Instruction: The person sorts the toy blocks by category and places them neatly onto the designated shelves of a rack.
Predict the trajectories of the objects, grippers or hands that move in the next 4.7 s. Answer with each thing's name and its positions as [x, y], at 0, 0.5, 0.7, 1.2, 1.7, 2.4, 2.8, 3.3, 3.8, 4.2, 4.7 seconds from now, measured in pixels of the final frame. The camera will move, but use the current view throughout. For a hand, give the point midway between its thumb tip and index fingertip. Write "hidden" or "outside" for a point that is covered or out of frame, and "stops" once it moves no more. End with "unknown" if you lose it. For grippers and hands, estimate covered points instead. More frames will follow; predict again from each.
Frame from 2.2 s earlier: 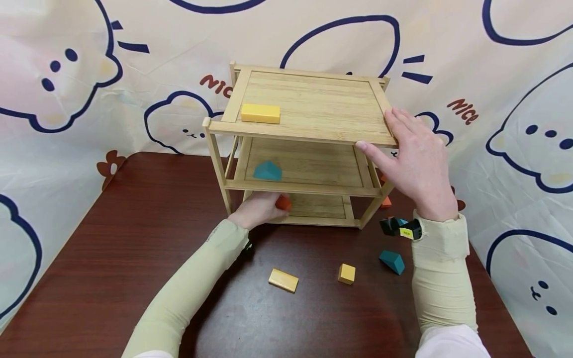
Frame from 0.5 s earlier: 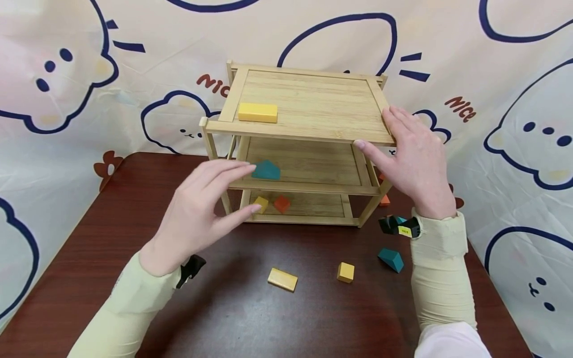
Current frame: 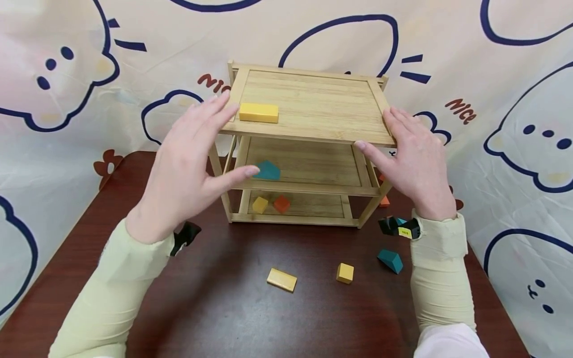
left hand: [241, 137] [246, 104] [248, 105] [253, 107] stops

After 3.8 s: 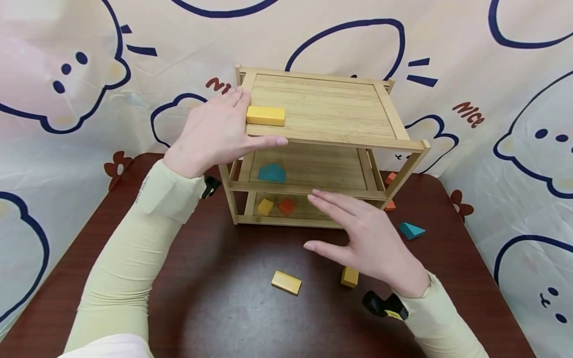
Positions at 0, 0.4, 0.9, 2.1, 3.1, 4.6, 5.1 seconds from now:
yellow rectangular block: [286, 283] [286, 283] [286, 283] [287, 282] [291, 273] [313, 214] [319, 201]
right hand: [304, 224] [287, 250] [278, 277] [278, 283] [279, 273] [302, 213] [307, 199]

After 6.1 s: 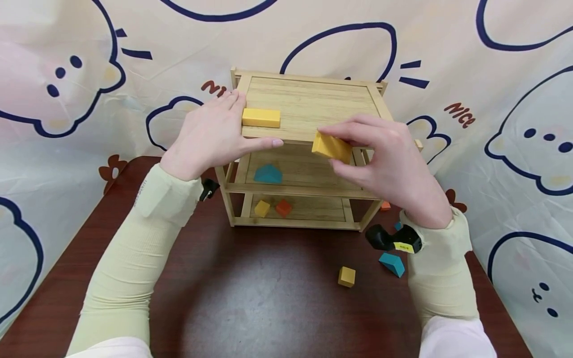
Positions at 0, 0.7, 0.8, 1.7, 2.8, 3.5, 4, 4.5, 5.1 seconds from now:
yellow rectangular block: [331, 147] [327, 103] [324, 101] [308, 118] stops
right hand: [321, 147] [313, 100] [310, 99] [296, 116] [296, 116] [305, 96] [319, 124] [329, 151] [336, 184]

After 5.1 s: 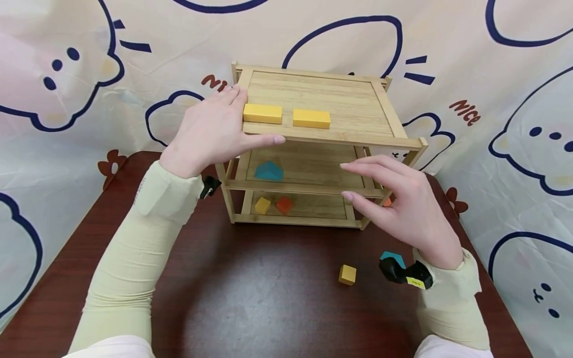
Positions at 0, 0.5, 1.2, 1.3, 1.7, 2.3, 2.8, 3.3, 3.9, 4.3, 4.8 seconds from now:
yellow cube block: [347, 274] [347, 274] [347, 274] [347, 274] [347, 274] [347, 274] [347, 274] [347, 276] [346, 276] [345, 271] [340, 260]
right hand: [339, 183] [340, 210] [338, 228] [336, 233] [334, 250] [334, 267] [332, 270] [336, 275] [340, 278] [340, 273] [332, 260]

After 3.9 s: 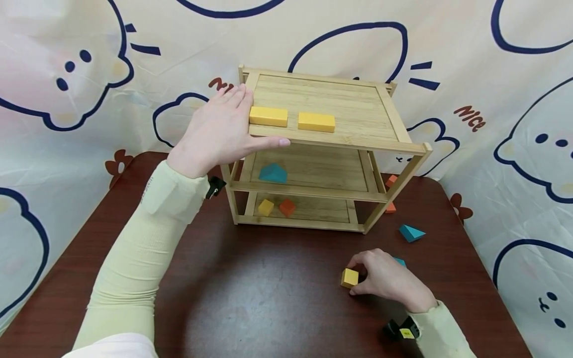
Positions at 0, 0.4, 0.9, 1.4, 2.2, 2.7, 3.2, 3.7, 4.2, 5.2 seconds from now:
yellow cube block: [349, 278] [348, 273] [343, 262] [341, 253] [331, 242] [327, 238] [324, 234] [322, 229] [321, 222] [316, 211]
right hand: [343, 281] [343, 276] [335, 262] [332, 253] [322, 242] [319, 238] [315, 235] [313, 229] [312, 223] [309, 211]

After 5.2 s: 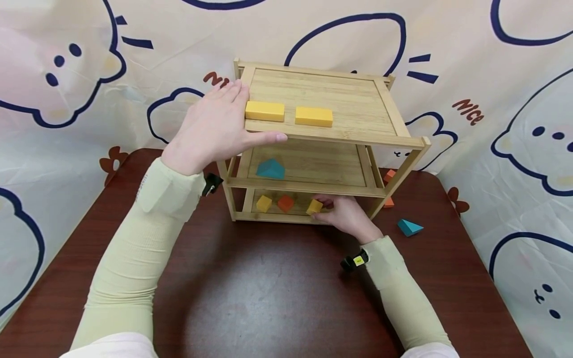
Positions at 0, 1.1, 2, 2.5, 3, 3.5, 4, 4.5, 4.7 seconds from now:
right hand: [307, 207] [302, 204] [300, 205] [300, 205] [306, 202] [317, 214] [327, 221] [342, 227] [347, 228]

